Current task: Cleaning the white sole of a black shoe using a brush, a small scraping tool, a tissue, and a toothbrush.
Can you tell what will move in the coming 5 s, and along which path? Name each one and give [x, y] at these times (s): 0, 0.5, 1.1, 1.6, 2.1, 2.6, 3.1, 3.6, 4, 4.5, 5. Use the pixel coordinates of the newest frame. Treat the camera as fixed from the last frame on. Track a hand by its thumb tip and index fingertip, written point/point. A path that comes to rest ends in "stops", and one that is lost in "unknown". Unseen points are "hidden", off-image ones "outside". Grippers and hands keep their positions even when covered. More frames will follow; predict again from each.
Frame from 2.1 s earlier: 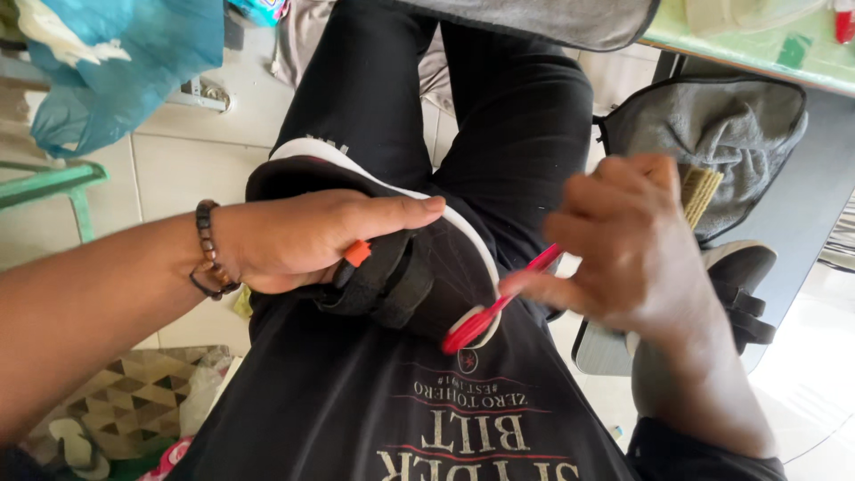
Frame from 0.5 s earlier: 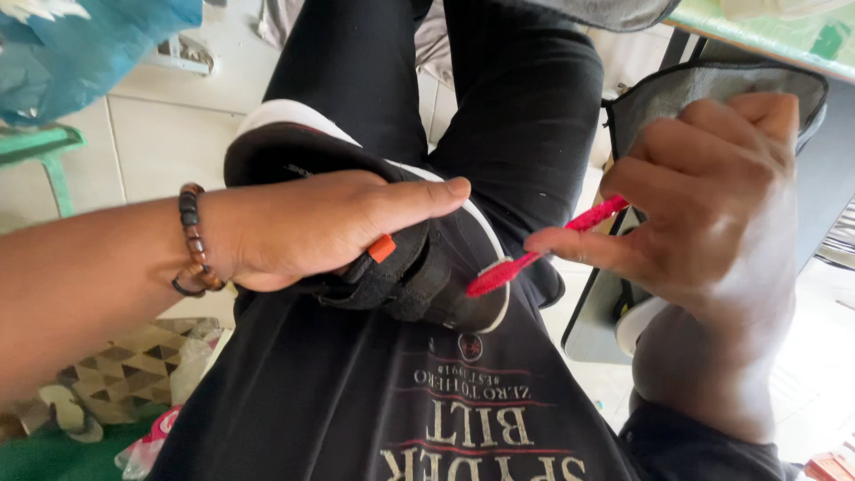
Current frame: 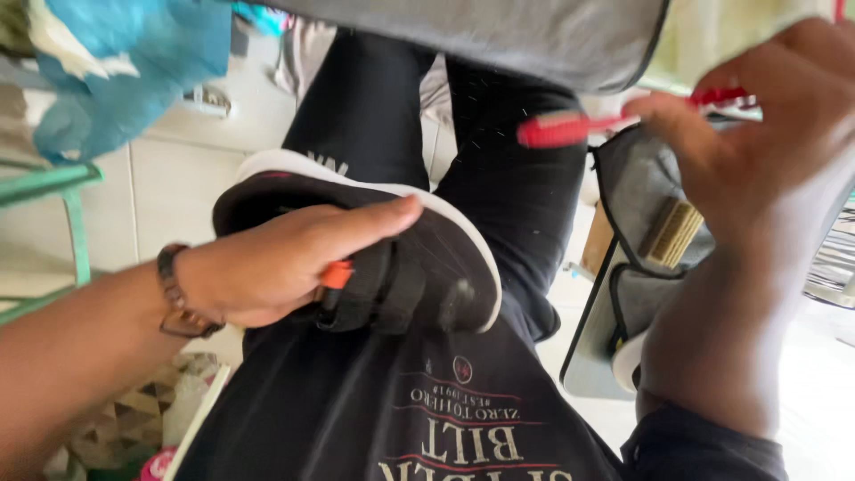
black shoe with white sole: [374, 247] [385, 127] [465, 184] [458, 194] [448, 170] [422, 203] [430, 213] [427, 219] outside outside [405, 103]
red toothbrush: [628, 119] hidden hidden hidden hidden hidden hidden hidden outside stops
gray and yellow cloth: [641, 187] [641, 187] [641, 187] [768, 180] [676, 197] [595, 196] [545, 203] [608, 235] [740, 224] [819, 262] [852, 201]
wooden scrub brush: [672, 234] [672, 234] [702, 211] [790, 223] stops
left hand: [409, 205]/[434, 287] [296, 101]/[347, 80] [443, 156]/[475, 152] [450, 172]/[481, 175] [465, 214]/[475, 190] [437, 246]/[465, 205] [466, 244]/[489, 231] [424, 258]/[447, 255] [290, 176]/[161, 57] [366, 151]/[416, 65] [517, 253]/[503, 215]
right hand: [617, 109]/[698, 115] outside [697, 212]/[713, 226] [690, 173]/[734, 171] [577, 238]/[638, 195] [548, 230]/[589, 194] [535, 213]/[546, 198] [572, 296]/[573, 212] [787, 225]/[765, 165] [830, 280]/[786, 174] outside/[854, 135]

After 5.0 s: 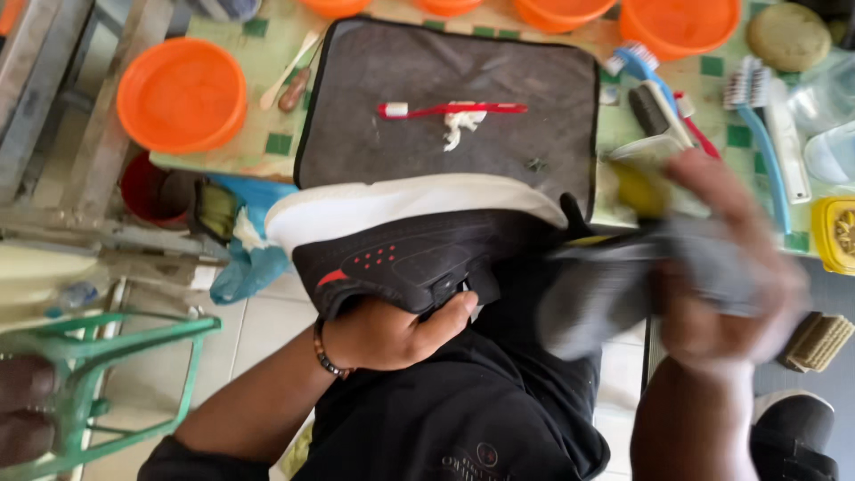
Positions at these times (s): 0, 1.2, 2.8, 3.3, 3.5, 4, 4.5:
black shoe with white sole: [414, 240] [446, 313] [389, 323] [405, 301] [410, 293] [423, 275] [419, 291]
red toothbrush: [452, 110] [452, 110] [437, 96] [478, 60] outside outside [535, 230]
gray and yellow cloth: [641, 267] [764, 321] stops
left hand: [476, 311]/[473, 296] [453, 354]/[456, 324] [368, 314]/[387, 342] unknown
right hand: [672, 279]/[660, 239] [823, 350]/[819, 360] [470, 110]/[460, 96] [529, 78]/[524, 52] [661, 13]/[670, 20] [760, 3]/[751, 40] [550, 209]/[592, 222]

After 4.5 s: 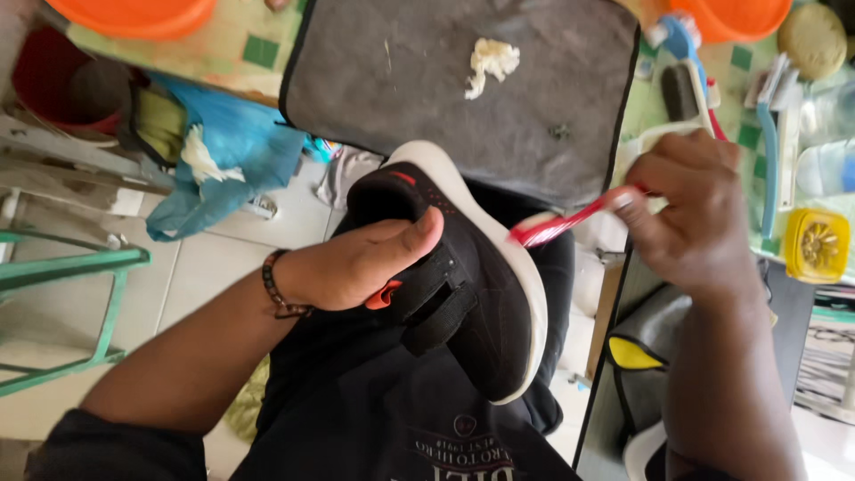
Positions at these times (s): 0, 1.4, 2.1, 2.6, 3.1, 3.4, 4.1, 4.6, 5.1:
black shoe with white sole: [461, 274] [480, 262] [475, 253] [425, 270] [467, 286] [492, 273] [509, 254] [507, 227] [496, 242]
red toothbrush: [577, 216] [556, 258] [591, 256] [488, 268] [482, 372] [514, 346] [616, 163] [602, 183] [515, 300]
left hand: [440, 220]/[388, 288] [482, 380]/[455, 351] [447, 338]/[439, 330] [426, 382]/[431, 252] [419, 444]/[409, 352] [433, 431]/[422, 342] [435, 356]/[449, 330] [472, 317]/[453, 314] [474, 314]/[489, 297]
right hand: [618, 202]/[642, 218] [571, 270]/[597, 260] [615, 268]/[610, 261] [531, 285]/[471, 249] [521, 347]/[554, 313] [554, 320]/[587, 292] [555, 294]/[518, 238] [519, 288]/[511, 254] [529, 309]/[569, 301]

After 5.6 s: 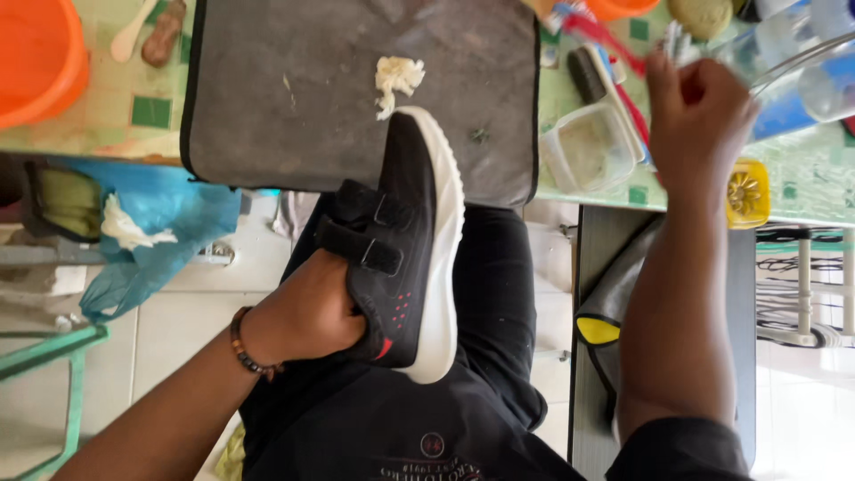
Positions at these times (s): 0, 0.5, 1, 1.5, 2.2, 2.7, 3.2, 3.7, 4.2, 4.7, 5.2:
black shoe with white sole: [401, 247] [369, 242] [424, 240] [443, 257] [442, 272] [364, 277] [299, 285] [387, 288] [540, 208] [510, 104] [471, 69]
red toothbrush: [615, 47] [548, 146] [480, 249] [454, 297] [483, 311] [544, 138] [412, 56] [419, 76] stops
gray and yellow cloth: [608, 305] [608, 305] [608, 305] [608, 305] [608, 305] [608, 305] [608, 305] [673, 273] [714, 373] [566, 285] [567, 256]
left hand: [382, 310]/[395, 300] [356, 282]/[364, 278] [392, 288]/[395, 282] [424, 303]/[451, 276] [392, 309]/[422, 278] [322, 327]/[338, 314] [264, 261]/[248, 253] [345, 297]/[371, 284] [501, 296]/[536, 250] [492, 245]/[522, 180] [483, 242]/[499, 174]
right hand: [664, 67]/[675, 117] outside/[696, 24] [516, 234]/[541, 219] [486, 276]/[528, 261] [517, 291]/[552, 265] [561, 157]/[597, 170] [473, 171]/[499, 133] [634, 282]/[687, 271] [791, 394]/[789, 366] [547, 327]/[549, 280] [516, 304]/[547, 240]

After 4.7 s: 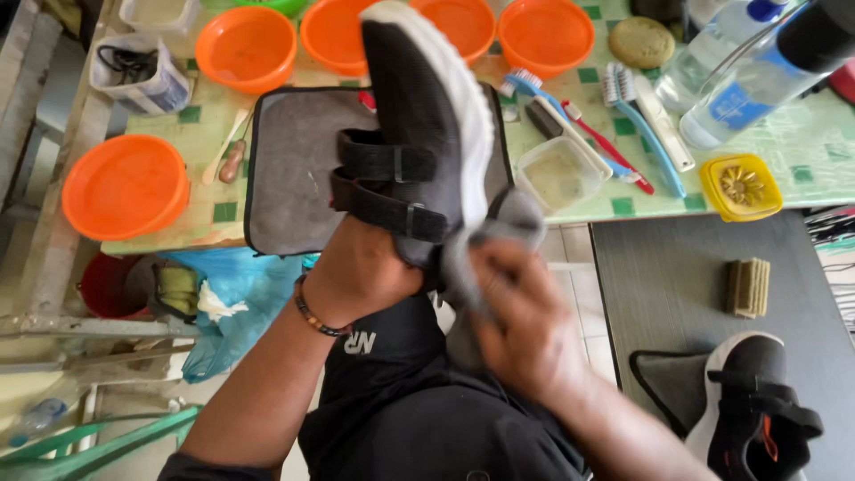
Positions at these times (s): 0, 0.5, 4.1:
black shoe with white sole: [417, 140] [380, 124] [370, 280]
gray and yellow cloth: [484, 261] [460, 231] [444, 253]
left hand: [439, 248]/[439, 190] [429, 246]/[419, 190] [341, 269]/[391, 261]
right hand: [476, 298]/[463, 257] [429, 275]/[434, 221] [461, 311]/[438, 282]

